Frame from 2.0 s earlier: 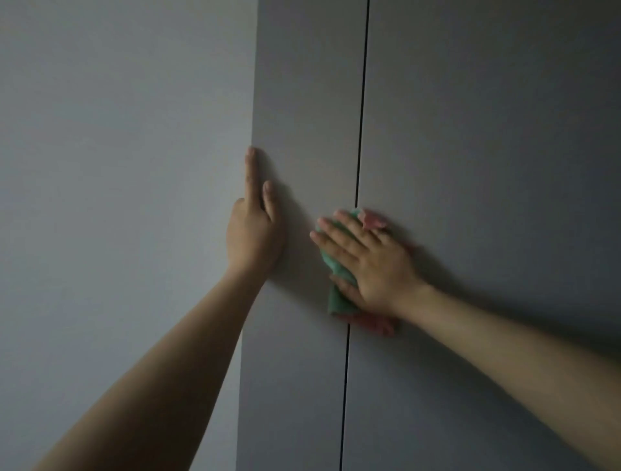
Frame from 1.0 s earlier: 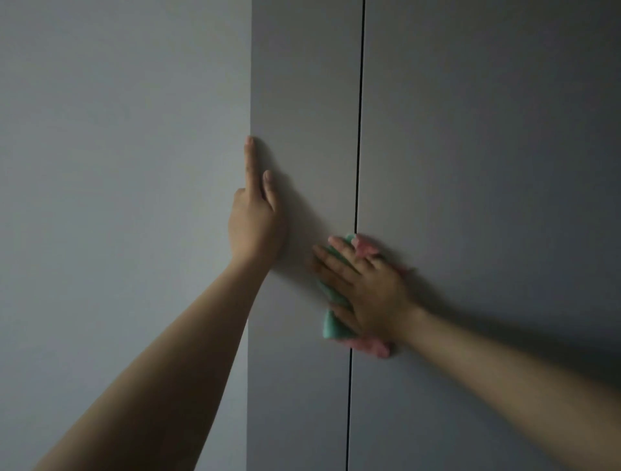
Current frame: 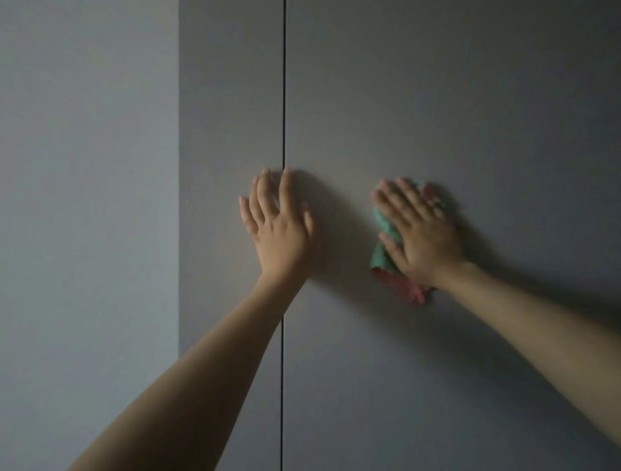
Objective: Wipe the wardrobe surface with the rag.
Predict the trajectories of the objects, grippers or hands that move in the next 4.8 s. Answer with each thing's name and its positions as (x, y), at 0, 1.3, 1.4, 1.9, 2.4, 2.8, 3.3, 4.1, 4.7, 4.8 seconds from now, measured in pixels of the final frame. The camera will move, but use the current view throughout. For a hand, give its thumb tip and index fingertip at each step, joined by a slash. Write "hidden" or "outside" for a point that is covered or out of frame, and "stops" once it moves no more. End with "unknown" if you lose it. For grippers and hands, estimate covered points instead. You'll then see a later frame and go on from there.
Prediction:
green and pink rag: (406, 241) (542, 220) (544, 267) (535, 288) (611, 219) outside outside outside (588, 241) (534, 288)
left hand: (304, 207)/(286, 173) (433, 192)/(399, 156) (434, 188)/(401, 151) (457, 185)/(421, 149) (532, 179)/(504, 141) (532, 181)/(502, 143) (534, 180)/(505, 142) (538, 180)/(509, 143) (485, 192)/(464, 156) (458, 203)/(437, 167)
right hand: (380, 230)/(378, 188) (516, 204)/(528, 164) (511, 262)/(500, 222) (502, 280)/(497, 239) (587, 199)/(611, 167) outside outside outside (563, 219)/(593, 191) (499, 271)/(513, 232)

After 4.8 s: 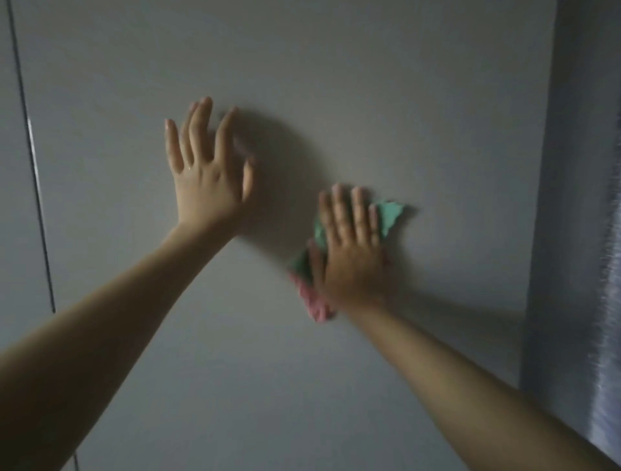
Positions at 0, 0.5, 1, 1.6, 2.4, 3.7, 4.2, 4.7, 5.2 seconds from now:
green and pink rag: (344, 253) (278, 229) (155, 188) (61, 213) (8, 291) (54, 380) (87, 445) (123, 358) (99, 373)
left hand: (249, 157)/(227, 113) (146, 212)/(122, 165) (1, 203)/outside outside outside outside outside outside outside
right hand: (313, 236)/(328, 192) (247, 217)/(256, 169) (114, 172)/(126, 118) (17, 202)/(19, 145) outside (40, 365)/(23, 317) (77, 440)/(61, 398) (106, 334)/(116, 286) (89, 355)/(75, 310)

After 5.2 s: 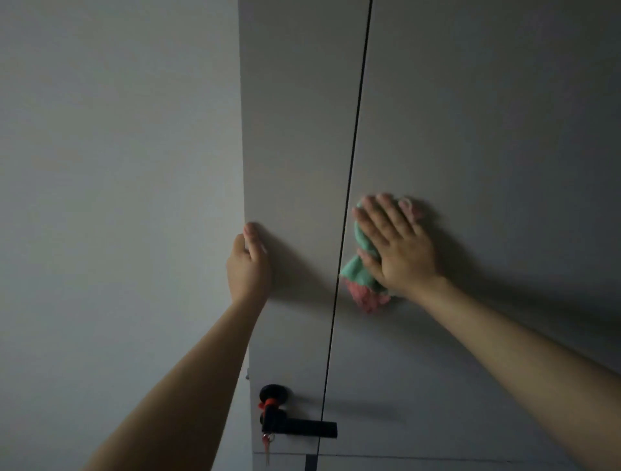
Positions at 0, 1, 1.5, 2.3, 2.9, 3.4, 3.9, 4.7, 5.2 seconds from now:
green and pink rag: (378, 254) (479, 255) (570, 173) outside outside outside outside (603, 263) (530, 272)
left hand: (245, 227)/(256, 237) (385, 148)/(359, 102) (554, 73)/(538, 19) (605, 96)/(588, 43) outside outside outside (517, 229)/(506, 189) (414, 255)/(388, 220)
right hand: (360, 240)/(359, 200) (457, 245)/(461, 204) (556, 146)/(590, 104) outside outside outside outside (568, 242)/(599, 204) (497, 261)/(498, 223)

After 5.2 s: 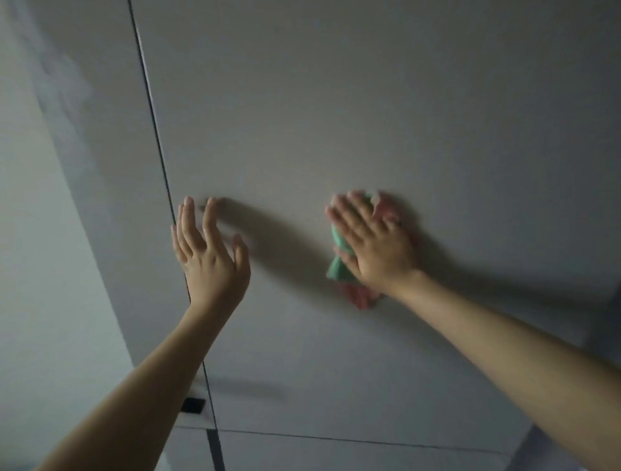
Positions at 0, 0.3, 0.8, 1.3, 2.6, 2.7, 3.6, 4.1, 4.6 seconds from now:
green and pink rag: (365, 251) (284, 270) (236, 231) (206, 238) (353, 308) (326, 341) (494, 340) (510, 350) (533, 345)
left hand: (235, 235)/(212, 199) (188, 243)/(163, 212) (148, 282)/(105, 264) (154, 333)/(129, 302) (266, 351)/(249, 325) (277, 355)/(261, 328) (381, 357)/(366, 320) (384, 355)/(369, 324) (386, 355)/(368, 325)
right hand: (336, 240)/(329, 200) (260, 261)/(247, 224) (210, 222)/(212, 181) (173, 234)/(172, 191) (332, 306)/(357, 269) (305, 339)/(313, 306) (490, 338)/(527, 308) (507, 348)/(543, 326) (542, 339)/(583, 335)

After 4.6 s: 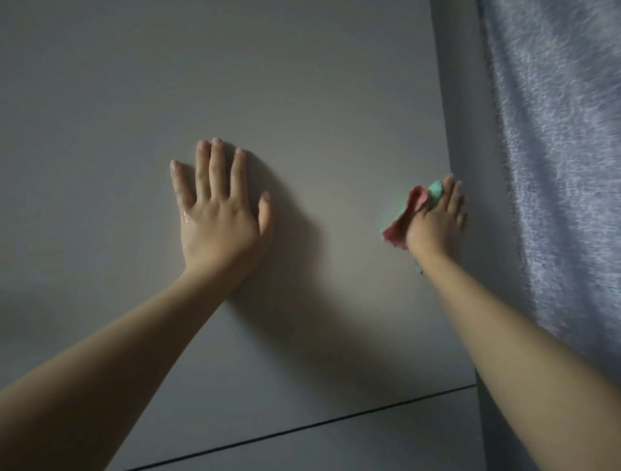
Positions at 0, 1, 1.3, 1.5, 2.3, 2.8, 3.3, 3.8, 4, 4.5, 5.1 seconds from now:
green and pink rag: (425, 218) (204, 299) (95, 470) (111, 340) outside outside outside outside (304, 403) (381, 366) (396, 351)
left hand: (263, 192)/(230, 145) outside outside outside outside outside outside (4, 449)/outside (79, 390)/(53, 327) (193, 322)/(167, 265) (197, 322)/(167, 263)
right hand: (426, 194)/(452, 180) (161, 275)/(198, 220) outside/(10, 416) (48, 332)/(66, 259) outside outside outside (105, 458)/(138, 383) (280, 374)/(306, 327) (355, 341)/(379, 304) (377, 318)/(409, 299)

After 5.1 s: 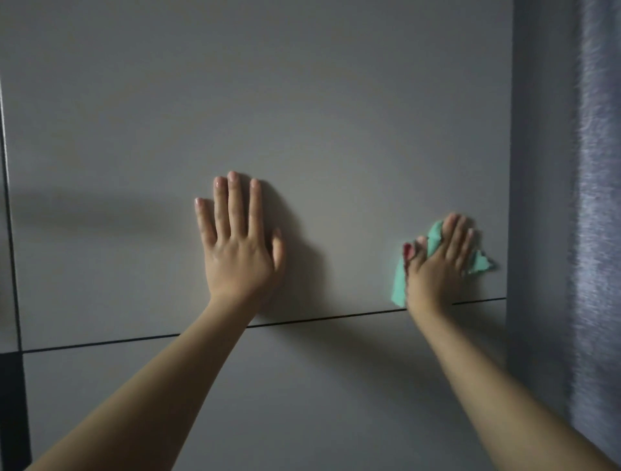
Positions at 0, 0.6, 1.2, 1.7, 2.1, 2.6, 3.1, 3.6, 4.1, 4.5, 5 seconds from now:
green and pink rag: (437, 264) (431, 286) (418, 348) (356, 370) (293, 357) (181, 388) (117, 408) outside outside outside outside
left hand: (273, 228)/(247, 178) (335, 254)/(322, 207) (338, 254)/(327, 206) (267, 299)/(254, 252) (185, 347)/(163, 303) outside/(33, 444) outside outside outside outside outside
right hand: (422, 236)/(453, 221) (418, 261)/(448, 246) (399, 326)/(425, 300) (328, 351)/(346, 311) (258, 347)/(280, 299) (144, 391)/(134, 340) (75, 410)/(58, 360) outside/(9, 447) outside outside outside

